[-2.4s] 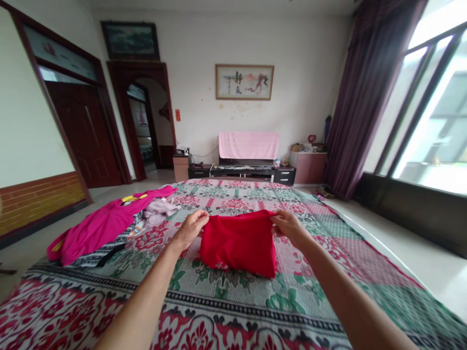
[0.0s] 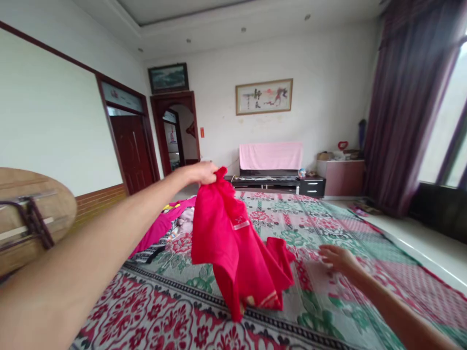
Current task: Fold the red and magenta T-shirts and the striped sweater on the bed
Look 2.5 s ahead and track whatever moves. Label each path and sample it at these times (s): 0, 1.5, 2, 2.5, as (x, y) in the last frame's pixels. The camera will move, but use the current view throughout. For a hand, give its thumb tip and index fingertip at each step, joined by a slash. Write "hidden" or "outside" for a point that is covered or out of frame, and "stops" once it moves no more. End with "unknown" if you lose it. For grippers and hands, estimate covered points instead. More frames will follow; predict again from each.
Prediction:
red T-shirt: (237, 248) (157, 225) (152, 237) (152, 237)
left hand: (218, 176)/(216, 175) (164, 241)/(167, 243) (211, 257)/(216, 258) (211, 256)/(215, 258)
right hand: (320, 245)/(318, 246) (321, 261)/(319, 258) (323, 258)/(321, 258) (325, 260)/(318, 258)

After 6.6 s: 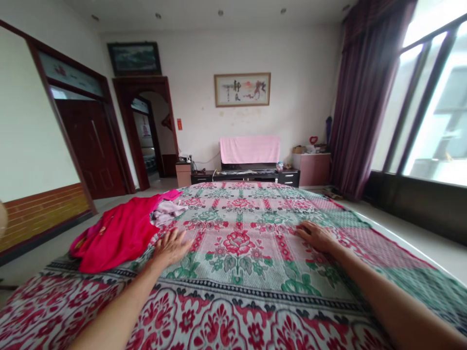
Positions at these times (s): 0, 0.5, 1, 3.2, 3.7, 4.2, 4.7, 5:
red T-shirt: (120, 233) (120, 233) (120, 233) (120, 225) (129, 224) (173, 243) (169, 246) (179, 242)
left hand: (190, 241)/(184, 231) (169, 248)/(170, 241) (160, 259)/(165, 247) (122, 239)/(112, 225) (151, 228)/(152, 224) (145, 242)/(154, 236) (137, 261)/(152, 250) (150, 240)/(159, 231)

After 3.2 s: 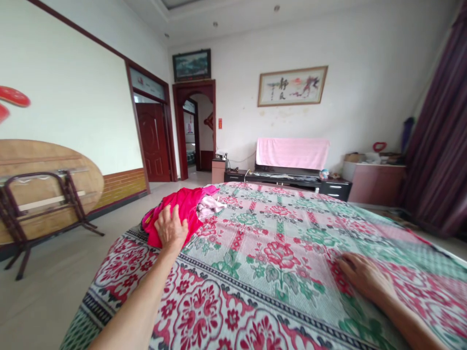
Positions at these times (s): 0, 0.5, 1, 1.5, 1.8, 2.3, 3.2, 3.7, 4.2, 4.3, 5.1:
red T-shirt: (180, 207) (188, 208) (216, 232) (214, 234) (223, 233) (256, 243) (256, 242) (253, 240) (259, 234) (262, 242) (251, 230)
left hand: (184, 219)/(178, 207) (206, 215)/(206, 212) (199, 226)/(205, 222) (190, 239)/(200, 233) (202, 224)/(208, 219) (213, 223)/(213, 224) (214, 225)/(215, 220) (253, 258)/(258, 250) (253, 224)/(249, 229) (255, 234)/(252, 237) (245, 232)/(242, 227)

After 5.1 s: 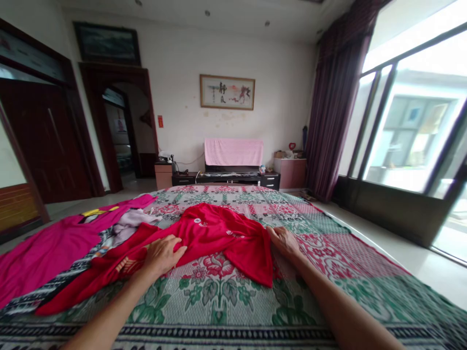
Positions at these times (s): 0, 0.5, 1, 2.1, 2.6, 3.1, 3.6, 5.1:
red T-shirt: (193, 238) (192, 239) (191, 239) (207, 245) (194, 253) (191, 253) (210, 245) (214, 242)
left hand: (183, 244)/(181, 239) (163, 234)/(163, 230) (155, 232)/(155, 235) (184, 268)/(186, 270) (151, 263)/(159, 259) (147, 254)/(157, 250) (165, 259)/(162, 261) (164, 248)/(168, 240)
right hand: (269, 225)/(268, 235) (266, 227)/(265, 229) (269, 227)/(268, 226) (269, 226)/(266, 219) (223, 232)/(211, 225) (229, 222)/(220, 220) (266, 230)/(261, 226) (266, 230)/(261, 227)

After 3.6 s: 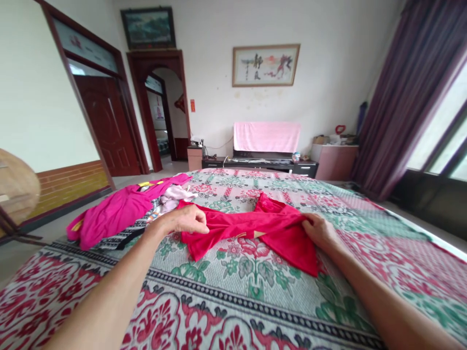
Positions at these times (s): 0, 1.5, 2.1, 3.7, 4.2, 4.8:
red T-shirt: (244, 227) (248, 225) (250, 222) (251, 255) outside (264, 149)
left hand: (204, 231)/(201, 233) (203, 222)/(205, 216) (193, 209)/(194, 210) (197, 228)/(197, 232) (181, 295)/(190, 299) (210, 146)/(213, 149)
right hand: (306, 221)/(299, 217) (305, 222)/(299, 218) (311, 217)/(305, 211) (309, 236)/(301, 240) outside (329, 144)/(319, 145)

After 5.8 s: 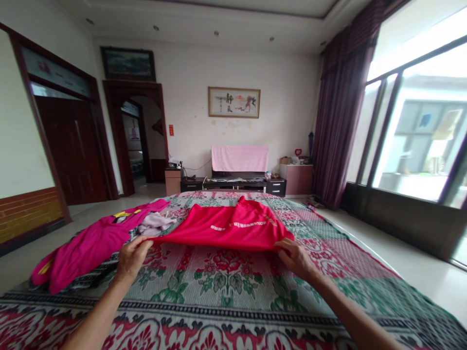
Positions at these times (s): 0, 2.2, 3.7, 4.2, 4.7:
red T-shirt: (226, 227) (226, 247) (238, 307) (222, 172) (224, 203)
left hand: (151, 241)/(153, 241) (143, 287)/(152, 273) (124, 269)/(130, 276) unknown
right hand: (280, 251)/(272, 249) (304, 279)/(291, 264) (346, 251)/(344, 251) (284, 138)/(279, 137) (283, 207)/(276, 202)

